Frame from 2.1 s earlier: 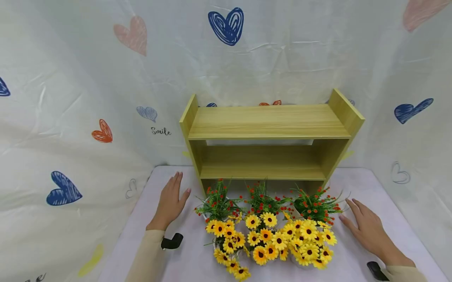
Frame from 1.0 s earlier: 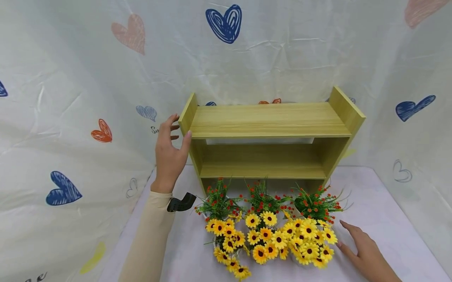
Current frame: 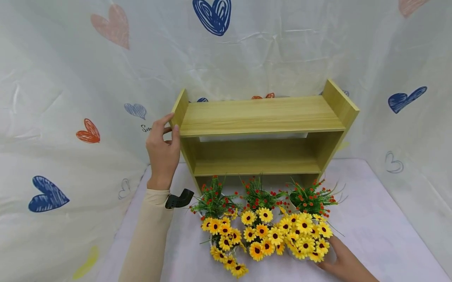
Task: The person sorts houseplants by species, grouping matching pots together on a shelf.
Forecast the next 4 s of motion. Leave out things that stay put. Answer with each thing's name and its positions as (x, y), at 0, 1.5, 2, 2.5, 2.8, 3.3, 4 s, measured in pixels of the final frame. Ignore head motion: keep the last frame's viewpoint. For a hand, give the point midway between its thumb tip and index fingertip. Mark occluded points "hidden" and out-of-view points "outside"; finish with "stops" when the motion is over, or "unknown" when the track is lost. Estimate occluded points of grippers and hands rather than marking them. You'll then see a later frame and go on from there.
yellow sunflowers in white ribbed pot: (304, 236) (312, 246) (326, 226) (345, 198) (342, 157) (320, 99) hidden
right hand: (317, 248) (300, 249) unknown

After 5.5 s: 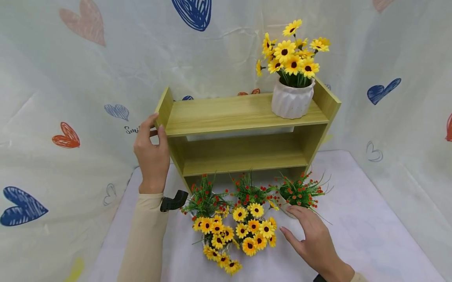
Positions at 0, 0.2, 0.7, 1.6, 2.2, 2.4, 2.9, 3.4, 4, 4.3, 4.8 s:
yellow sunflowers in white ribbed pot: (254, 229) (254, 229) (254, 229) (254, 229) (264, 235) (274, 234) (277, 190) (247, 111) (236, 83) (241, 82) (245, 82)
right hand: (283, 220) (278, 230) (263, 243) (251, 243) (267, 244) (280, 238) (278, 184) (246, 126) (241, 97) (243, 96) (252, 106)

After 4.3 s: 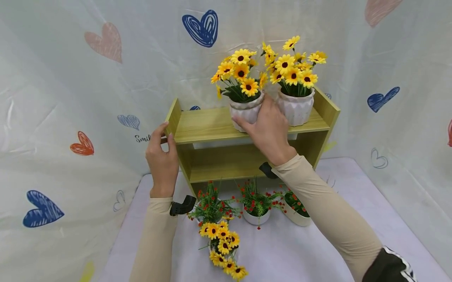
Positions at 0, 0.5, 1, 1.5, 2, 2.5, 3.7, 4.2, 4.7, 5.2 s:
yellow sunflowers in white ribbed pot: (222, 246) (222, 246) (222, 246) (222, 246) (223, 245) (224, 246) (223, 165) (200, 115) (192, 104) (200, 100)
right hand: (246, 105) (256, 114) (266, 191) (240, 245) (225, 247) (222, 247) (226, 160) (207, 121) (196, 112) (201, 114)

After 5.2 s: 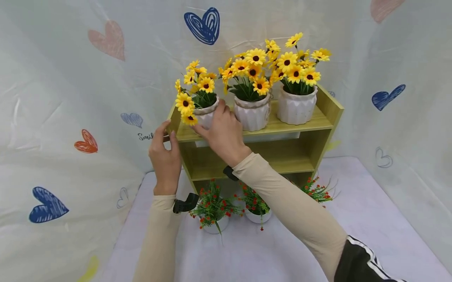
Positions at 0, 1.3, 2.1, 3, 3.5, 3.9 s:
red-flowered grass in cream pot: (309, 197) (309, 197) (309, 197) (305, 202) (315, 207) (310, 189)
right hand: (203, 112) (274, 223) (309, 229) (309, 211) (316, 209) (301, 190)

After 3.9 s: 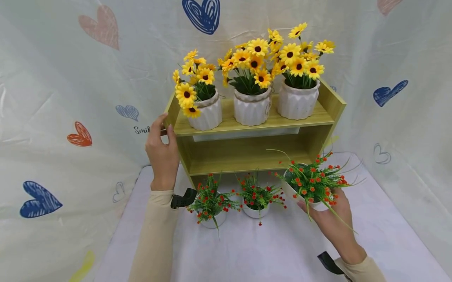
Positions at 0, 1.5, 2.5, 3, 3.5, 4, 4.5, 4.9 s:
red-flowered grass in cream pot: (311, 186) (289, 145) stops
red-flowered grass in white round pot: (256, 198) (256, 198) (256, 198) (256, 197) (256, 197) (269, 205) (261, 179) (248, 156)
right hand: (300, 187) (292, 152) (274, 217) (259, 214) (257, 208) (266, 215) (256, 191) (247, 179)

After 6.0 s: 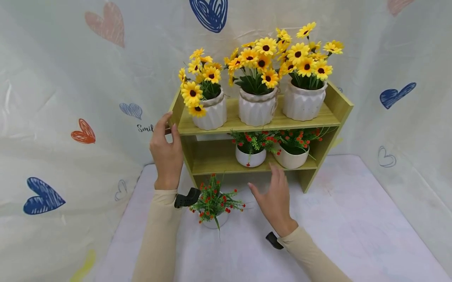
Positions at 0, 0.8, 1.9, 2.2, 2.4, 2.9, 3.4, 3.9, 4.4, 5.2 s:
red-flowered grass in white round pot: (214, 204) (214, 204) (216, 205) (220, 208) (224, 210) (230, 206) (222, 182) (215, 162) (213, 155) (210, 151)
right hand: (256, 176) (227, 218) (216, 213) (220, 215) (224, 217) (230, 208) (220, 186) (207, 168) (210, 162) (206, 154)

